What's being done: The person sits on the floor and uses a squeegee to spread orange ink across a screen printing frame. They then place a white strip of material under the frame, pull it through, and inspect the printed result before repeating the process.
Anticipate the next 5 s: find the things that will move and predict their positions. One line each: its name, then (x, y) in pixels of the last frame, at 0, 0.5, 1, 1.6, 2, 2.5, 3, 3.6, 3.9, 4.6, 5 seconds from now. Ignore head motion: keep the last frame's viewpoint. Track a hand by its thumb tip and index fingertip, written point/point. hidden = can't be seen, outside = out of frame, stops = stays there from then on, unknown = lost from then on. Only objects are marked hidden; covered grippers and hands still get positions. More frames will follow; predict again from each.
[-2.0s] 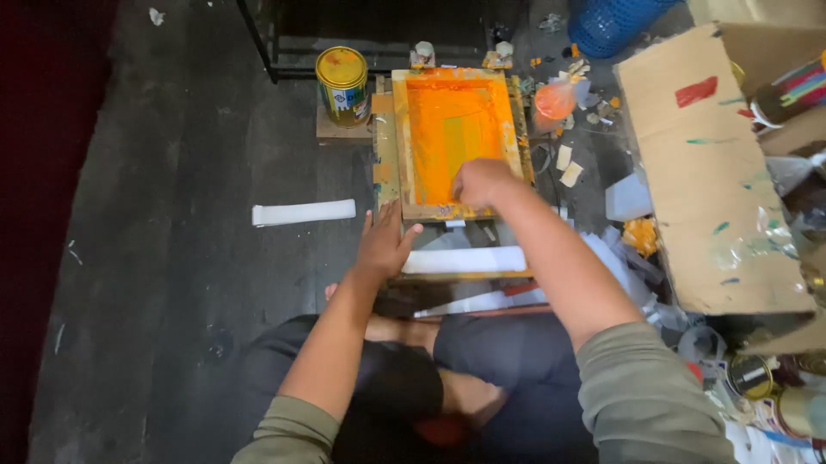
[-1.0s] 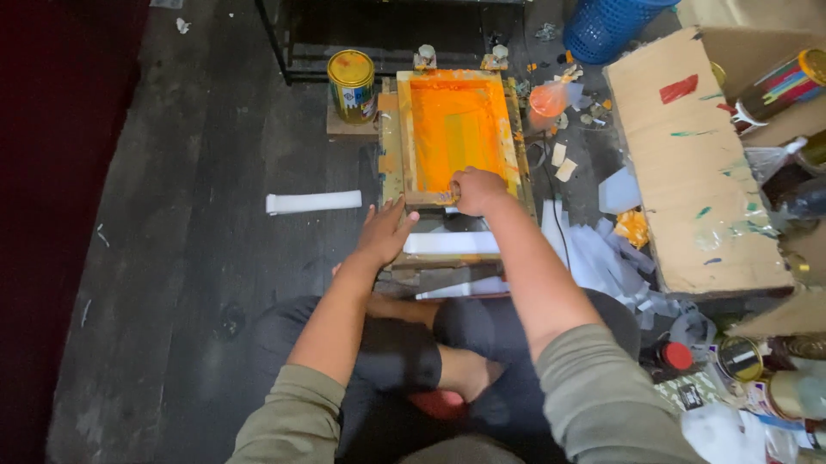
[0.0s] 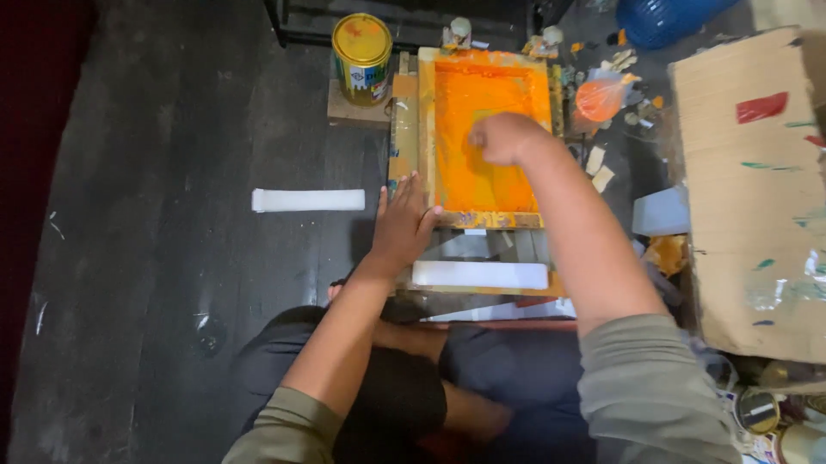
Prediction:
wooden squeegee: (478, 137) (472, 168) (474, 181) (476, 197) (477, 139) (479, 199) (483, 206) (494, 174) (483, 147) (486, 190) (485, 182)
left hand: (440, 205)/(416, 175) (441, 210)/(419, 183) (438, 226)/(417, 202) (442, 205)/(417, 181) (443, 201)/(422, 173) (444, 218)/(421, 192) (446, 231)/(422, 208) (447, 207)/(424, 182) (447, 204)/(427, 177) (441, 230)/(426, 209) (442, 222)/(426, 198)
right hand: (495, 151)/(482, 149) (483, 190)/(472, 166) (481, 226)/(476, 175) (488, 210)/(475, 191) (478, 140)/(475, 137) (493, 211)/(478, 189) (489, 229)/(488, 182) (498, 197)/(493, 160) (492, 153)/(486, 144) (496, 202)/(488, 194) (491, 187)/(491, 187)

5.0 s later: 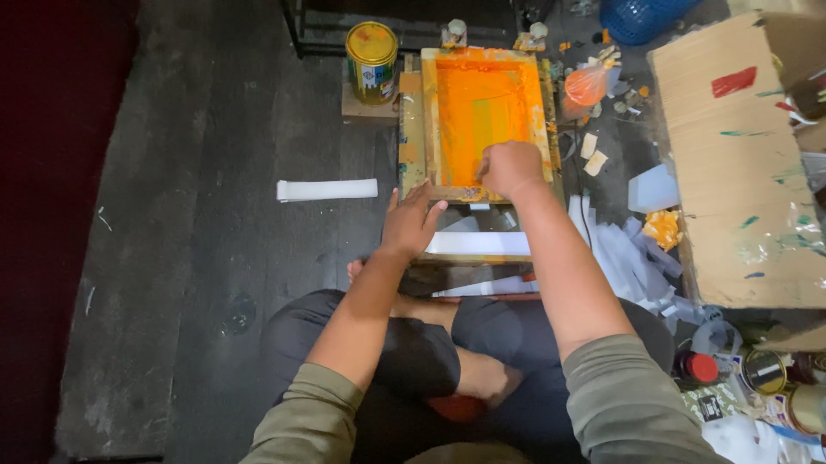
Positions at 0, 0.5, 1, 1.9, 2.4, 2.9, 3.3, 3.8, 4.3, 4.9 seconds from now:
wooden squeegee: (484, 169) (484, 122) (481, 148) (481, 159) (480, 128) (479, 182) (479, 175) (482, 140) (482, 195) (498, 192)
left hand: (445, 200)/(430, 183) (444, 185)/(430, 166) (444, 194)/(431, 170) (447, 194)/(430, 172) (444, 187)/(432, 160) (438, 200)/(428, 182) (437, 200)/(425, 181) (447, 187)/(430, 167) (443, 201)/(428, 182) (428, 202)/(420, 186)
right hand: (490, 173)/(490, 174) (494, 130)/(487, 124) (491, 168)/(486, 147) (491, 168)/(486, 168) (484, 130)/(485, 118) (493, 191)/(480, 180) (490, 191)/(479, 179) (488, 150)/(485, 142) (490, 210)/(478, 191) (552, 209)/(539, 178)

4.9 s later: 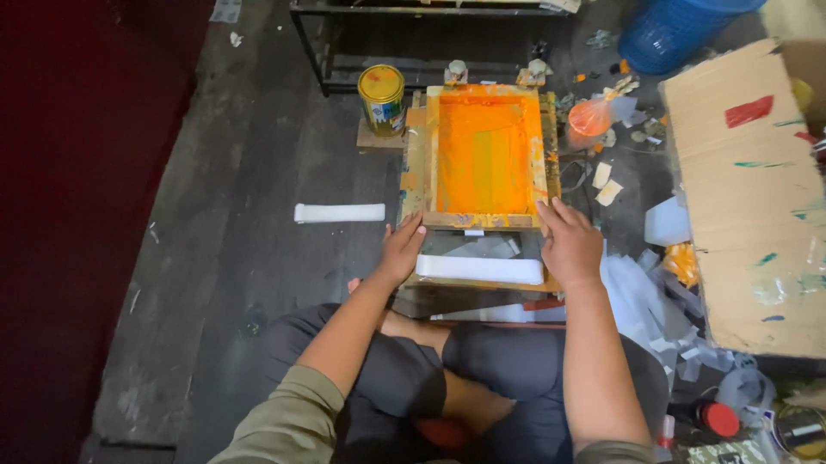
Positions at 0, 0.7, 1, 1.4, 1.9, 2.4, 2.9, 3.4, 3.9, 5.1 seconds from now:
wooden squeegee: (500, 217) (523, 214) (521, 213) (522, 214) (544, 189) (509, 208) (523, 220) (515, 212) (536, 183) (533, 185)
left hand: (423, 225)/(421, 209) (424, 226)/(418, 212) (423, 228)/(416, 212) (422, 229)/(417, 212) (419, 240)/(416, 214) (421, 230)/(406, 202) (427, 233)/(408, 212) (427, 230)/(410, 213) (453, 242)/(448, 238) (421, 255)/(427, 248)
right hand: (554, 236)/(538, 203) (511, 238)/(508, 206) (511, 234)/(507, 202) (507, 234)/(510, 201) (534, 200)/(545, 184) (523, 221)/(524, 201) (546, 228)/(538, 215) (500, 231)/(510, 198) (506, 206)/(523, 188) (507, 208)/(529, 182)

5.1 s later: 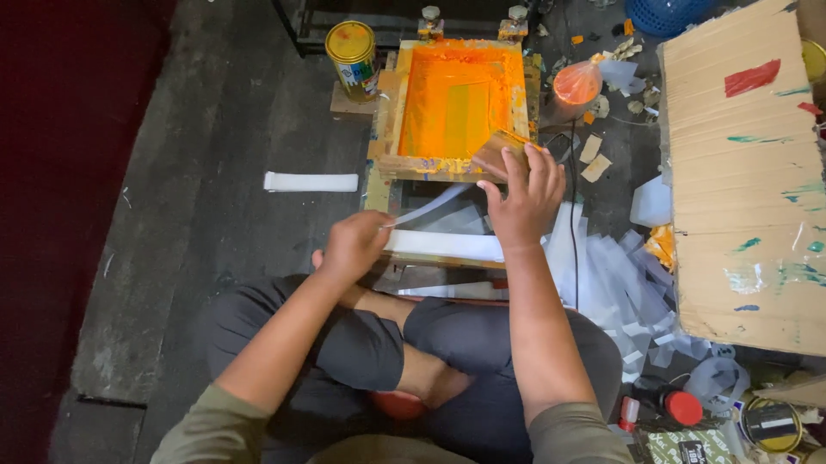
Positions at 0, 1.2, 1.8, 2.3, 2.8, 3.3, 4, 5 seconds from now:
wooden squeegee: (505, 155) (505, 183) stops
translucent white strip: (430, 206) (446, 249) (450, 240) (415, 214) (411, 209) (392, 213) (398, 219) (426, 204)
left hand: (386, 230)/(391, 222) (389, 228)/(386, 228) (394, 236)/(389, 235) (360, 205)/(360, 208) (355, 200)/(355, 201) (386, 223)/(398, 220) (389, 222)/(395, 223) (366, 210)/(365, 204)
right hand: (480, 181)/(502, 152) (409, 246)/(410, 220) (426, 234)/(422, 224) (464, 214)/(461, 202) (473, 213)/(468, 200) (443, 226)/(436, 212) (461, 223)/(455, 210) (489, 213)/(487, 199)

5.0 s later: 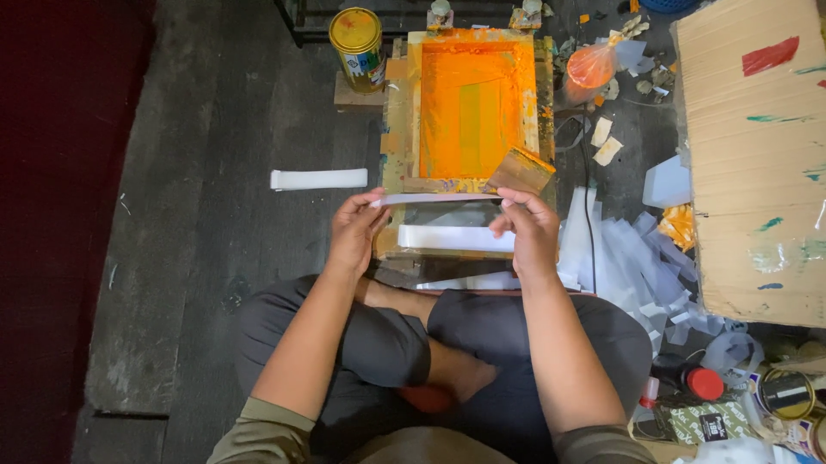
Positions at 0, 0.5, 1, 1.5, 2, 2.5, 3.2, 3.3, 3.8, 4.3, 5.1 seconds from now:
translucent white strip: (441, 197) (451, 199) (451, 198) (450, 209) (466, 216) (488, 241) (483, 238) (482, 236) (483, 237) (468, 237) (451, 235)
left hand: (378, 205)/(377, 199) (370, 205)/(383, 192) (390, 209)/(386, 183) (393, 209)/(393, 188) (399, 210)/(403, 195) (420, 227)/(431, 221) (418, 227)/(429, 221) (415, 224)/(424, 220) (424, 233)/(426, 231) (408, 225)/(409, 222) (383, 220)/(384, 222)
right hand: (505, 203)/(502, 189) (515, 210)/(504, 195) (513, 208)/(511, 184) (503, 217)/(505, 171) (481, 232)/(484, 176) (454, 235)/(457, 182) (449, 232)/(441, 205) (443, 234)/(435, 213) (448, 233)/(441, 232) (500, 240)/(498, 229) (518, 255)/(516, 247)

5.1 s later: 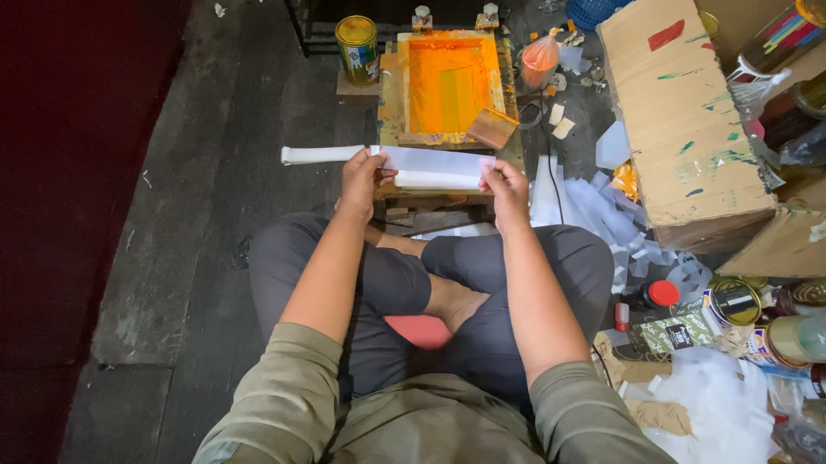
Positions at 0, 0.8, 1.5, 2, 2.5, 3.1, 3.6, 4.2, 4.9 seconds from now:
translucent white strip: (434, 161) (436, 159) (408, 160) (403, 156) (411, 152) (416, 137) (365, 129) (338, 125) (339, 132)
left hand: (381, 156)/(382, 159) (383, 147)/(385, 149) (435, 165)/(417, 163) (429, 162)/(419, 158) (371, 131)/(370, 131) (374, 120)/(373, 119) (332, 141)/(333, 137) (308, 145)/(309, 142) (311, 147)/(310, 141)
right hand: (485, 167)/(483, 164) (491, 167)/(491, 153) (455, 175)/(458, 169) (449, 174)/(452, 173) (455, 168)/(458, 166) (458, 161)/(460, 156) (401, 120)/(396, 113) (366, 126)/(366, 120) (366, 135)/(372, 127)

